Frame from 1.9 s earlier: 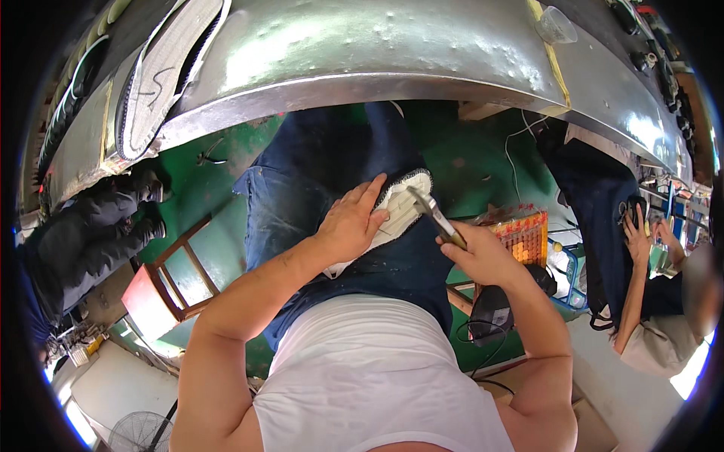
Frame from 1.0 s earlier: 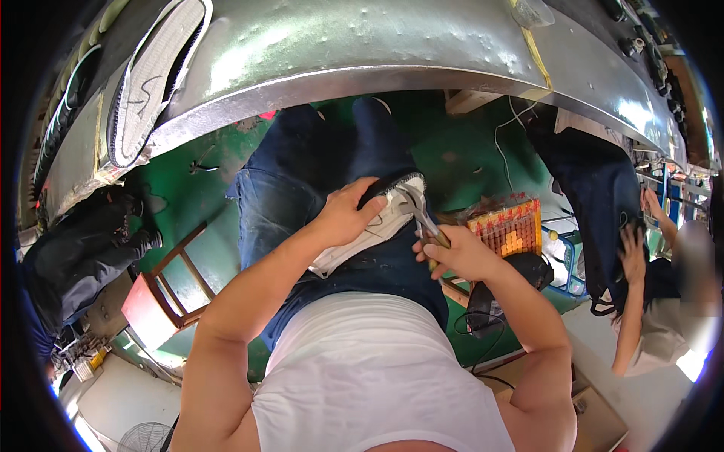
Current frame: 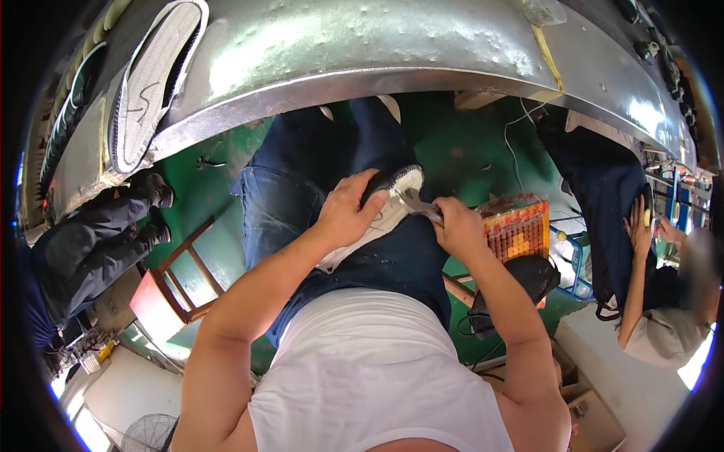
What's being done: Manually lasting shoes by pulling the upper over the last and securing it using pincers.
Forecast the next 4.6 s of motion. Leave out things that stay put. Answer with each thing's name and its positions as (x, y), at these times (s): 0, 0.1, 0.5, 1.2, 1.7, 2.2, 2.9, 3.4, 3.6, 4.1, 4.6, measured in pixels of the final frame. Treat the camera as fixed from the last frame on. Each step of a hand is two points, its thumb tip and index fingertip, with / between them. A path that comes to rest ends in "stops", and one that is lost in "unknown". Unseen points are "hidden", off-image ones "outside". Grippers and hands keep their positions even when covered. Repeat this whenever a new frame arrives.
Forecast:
metal lasting pincers: (423, 208) (421, 221) (442, 235) (415, 204) (472, 204) (428, 219) (440, 202) (425, 182) (431, 173) hidden hidden
black loafer on last: (374, 219) (375, 224) (382, 227) (370, 225) (382, 225) (380, 225) (348, 203) hidden outside outside outside
left hand: (384, 193)/(373, 169) (388, 197)/(375, 173) (399, 202)/(379, 184) (390, 207)/(378, 181) (401, 242)/(392, 202) (397, 237)/(388, 197) (363, 177)/(354, 147) unknown
right hand: (431, 217)/(436, 204) (441, 234)/(441, 222) (438, 264)/(443, 262) (424, 223)/(428, 219) (469, 232)/(462, 232) (437, 243)/(443, 231) (439, 214)/(428, 216) (430, 193)/(419, 203) (433, 183)/(422, 192) (433, 162)/(423, 168) (423, 171)/(414, 173)

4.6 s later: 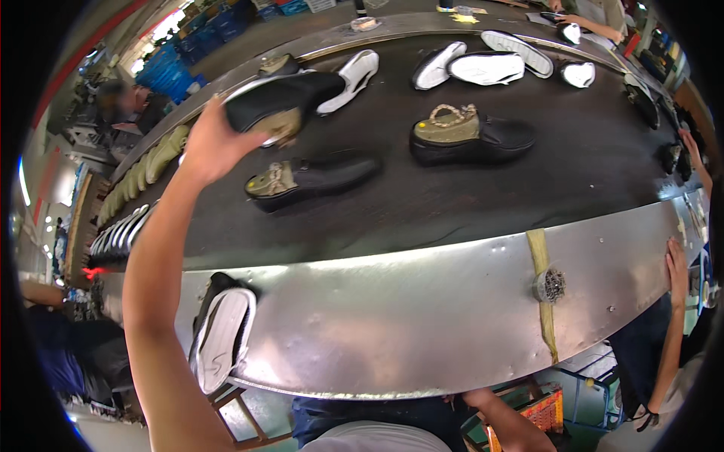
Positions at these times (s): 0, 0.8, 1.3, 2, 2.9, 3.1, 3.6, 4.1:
metal lasting pincers: hidden hidden hidden (446, 392) outside outside (378, 424) (367, 416)
black loafer on last: (224, 333) (224, 333) (224, 333) (224, 333) (347, 438) (353, 436) (361, 423) (367, 418)
black loafer on last: (283, 104) hidden hidden (169, 300) stops
black loafer on last: (352, 79) (352, 79) (301, 92) (142, 309) (148, 320) stops
left hand: (264, 132)/(233, 95) (313, 106)/(295, 91) (273, 87)/(285, 97) (156, 315)/(135, 307) (337, 449)/(316, 414) (340, 440)/(328, 412) (340, 418)/(341, 396) (350, 409)/(346, 385)
right hand: (447, 384)/(440, 384) (446, 373)/(439, 377) (449, 377)/(440, 382) (450, 400)/(441, 406) outside outside (386, 442)/(388, 428) (375, 442)/(386, 433)

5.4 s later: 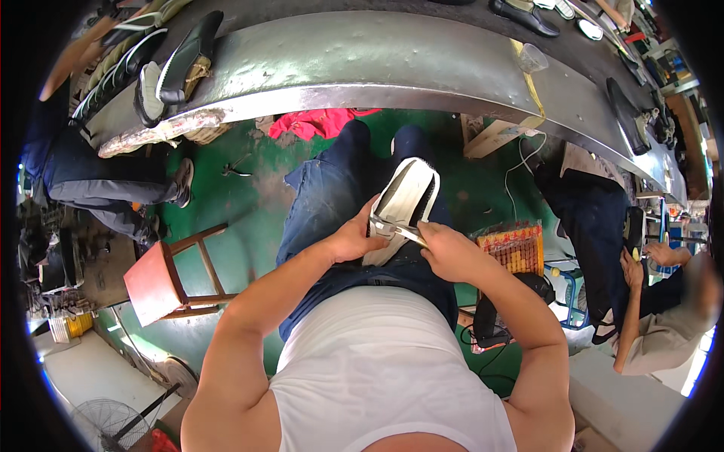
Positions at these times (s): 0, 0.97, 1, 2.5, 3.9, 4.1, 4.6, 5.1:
metal lasting pincers: (399, 232) (409, 209) (408, 203) (459, 211) (412, 206) (412, 214) (421, 210) (401, 200)
black loafer on last: (402, 210) (395, 206) (396, 206) (388, 176) (386, 214) stops
left hand: (388, 246)/(380, 196) (367, 194)/(369, 189) (369, 195)/(370, 188) (394, 173)/(380, 115) (385, 212)/(367, 186) (385, 217)/(368, 185) (383, 216)/(388, 185) (389, 224)/(360, 189)
right hand: (424, 249)/(424, 238) (423, 232)/(424, 213) (424, 222)/(426, 202) (455, 224)/(446, 225) (424, 228)/(427, 224) (413, 232)/(416, 238) (424, 221)/(423, 237) (410, 219)/(421, 226)

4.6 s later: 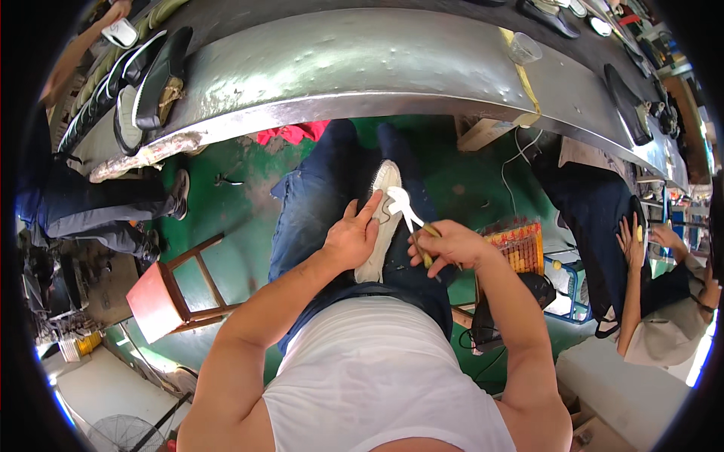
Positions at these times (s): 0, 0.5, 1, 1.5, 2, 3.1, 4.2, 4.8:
metal lasting pincers: (411, 218) (390, 208) (384, 248) (426, 222) (430, 218) hidden (442, 213) (405, 220)
black loafer on last: (378, 221) (378, 222) (378, 223) outside outside outside stops
black loafer on last: hidden hidden hidden outside outside outside (384, 235) (368, 218)
left hand: (373, 224)/(376, 192) (380, 231)/(348, 197) (371, 262)/(349, 218) (315, 50)/(313, 24) outside outside (383, 251)/(365, 203) (362, 183)/(363, 154)
right hand: (415, 230)/(414, 245) (399, 227)/(412, 233) (399, 265)/(411, 265) (433, 234)/(423, 247) (439, 227)/(426, 244) (427, 181)/(427, 194) (447, 217)/(429, 232) (411, 252)/(405, 243)

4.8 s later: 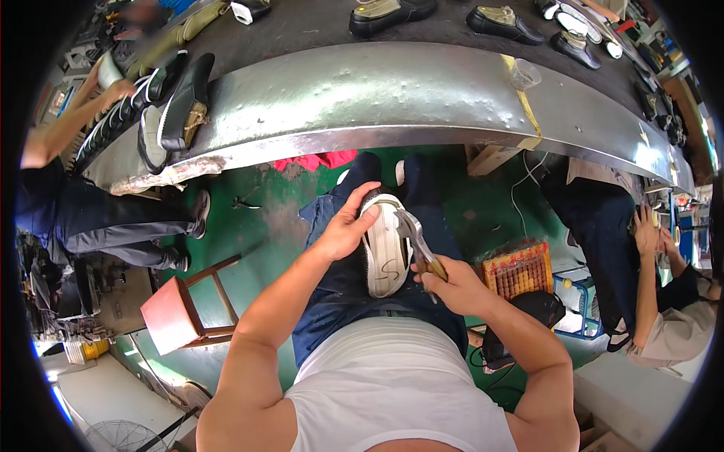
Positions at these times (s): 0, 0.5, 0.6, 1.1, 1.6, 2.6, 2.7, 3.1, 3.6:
metal lasting pincers: (419, 245) (402, 228) (401, 228) (410, 246) (428, 212) (427, 200) (429, 196) (409, 200) (432, 210)
black loafer on last: (385, 243) (371, 244) (371, 242) (376, 246) (409, 269) (399, 258) (385, 255) (376, 249) (423, 269)
left hand: (379, 211)/(379, 183) (364, 213)/(369, 188) (362, 212)/(369, 188) (375, 212)/(375, 193) (405, 295)/(401, 235) (404, 289)/(378, 225) (396, 290)/(373, 223) (365, 239)/(368, 216) (379, 302)/(412, 226)
right hand: (425, 275)/(419, 267) (406, 252)/(408, 253) (401, 250)/(405, 244) (418, 277)/(419, 266) (423, 246)/(428, 235) (406, 242)/(422, 229) (408, 241)/(412, 226) (409, 220)/(385, 223) (428, 220)/(411, 226)

